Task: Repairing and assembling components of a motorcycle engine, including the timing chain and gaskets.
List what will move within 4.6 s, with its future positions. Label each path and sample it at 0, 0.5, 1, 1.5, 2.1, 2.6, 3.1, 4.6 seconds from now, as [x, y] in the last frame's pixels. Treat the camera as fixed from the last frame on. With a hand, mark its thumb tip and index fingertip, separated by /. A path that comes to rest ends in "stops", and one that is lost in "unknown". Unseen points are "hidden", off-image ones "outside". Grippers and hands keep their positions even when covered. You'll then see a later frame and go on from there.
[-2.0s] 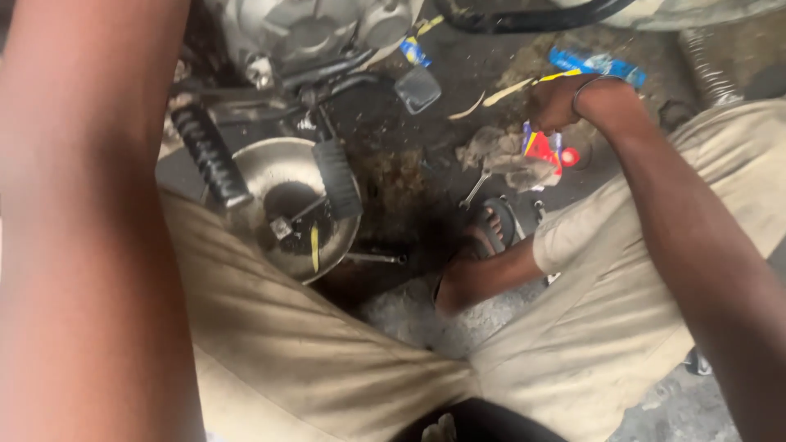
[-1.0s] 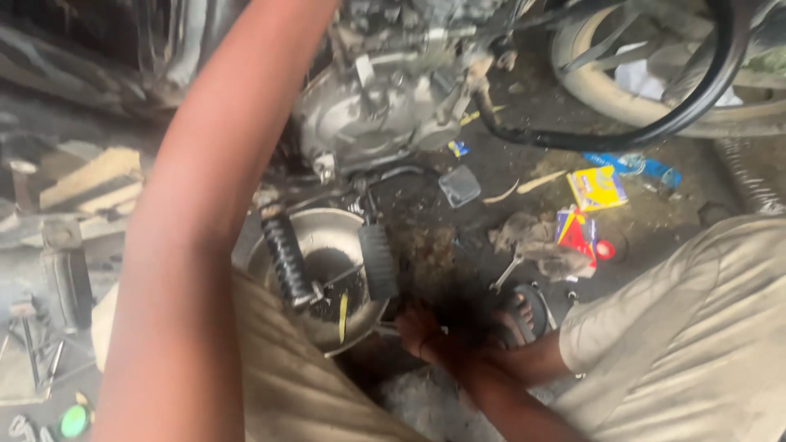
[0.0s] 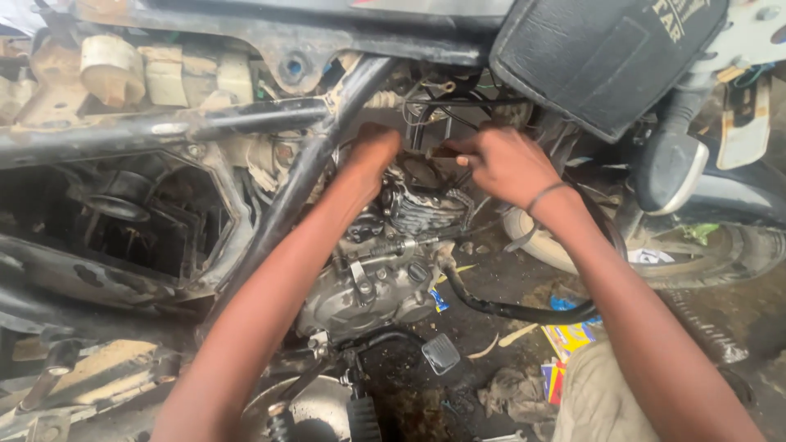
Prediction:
flat dark metal scraper blade: [452, 152] [439, 153] [434, 151] [441, 145] [454, 128] [467, 130] [439, 145] [438, 154]
left hand: [393, 137]/[389, 126] [386, 144]/[384, 134] [395, 141]/[394, 133] [426, 150]/[425, 134] [419, 129]/[408, 124] [390, 123]/[385, 126] [386, 121]/[382, 131] outside/[341, 405]
right hand: [467, 161]/[451, 144] [447, 159]/[433, 145] [438, 160]/[426, 141] [451, 156]/[437, 134] [464, 129]/[466, 112] [447, 136]/[447, 139] [430, 153]/[425, 142] [428, 165]/[420, 157]

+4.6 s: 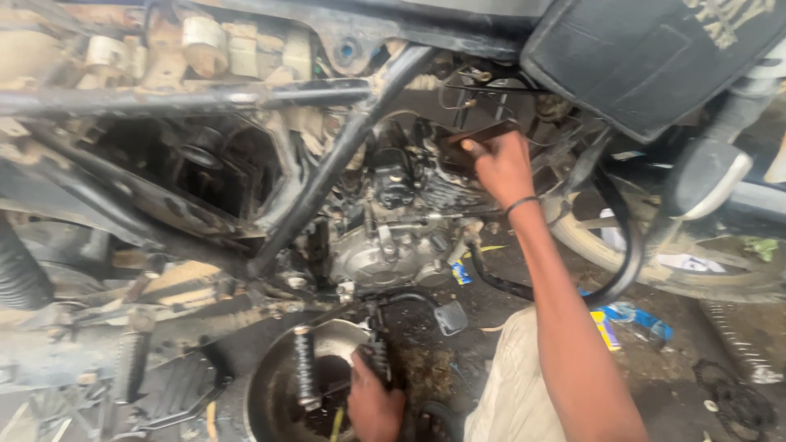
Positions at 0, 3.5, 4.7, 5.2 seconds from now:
flat dark metal scraper blade: [481, 135] [517, 132] [516, 139] [520, 140]
right hand: [468, 144]/[462, 135] [478, 144]/[478, 142] [474, 145]/[478, 154] [478, 146]/[482, 156]

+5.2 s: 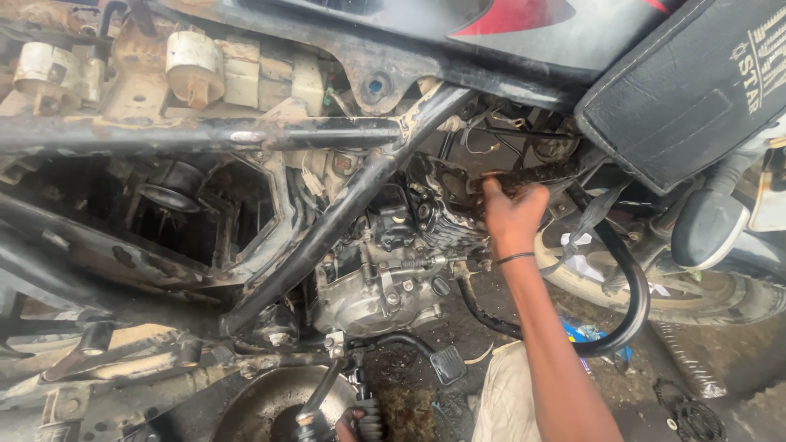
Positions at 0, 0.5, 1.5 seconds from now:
right hand: [487, 181]/[491, 192] [479, 180]/[486, 186] [502, 172]/[502, 167]

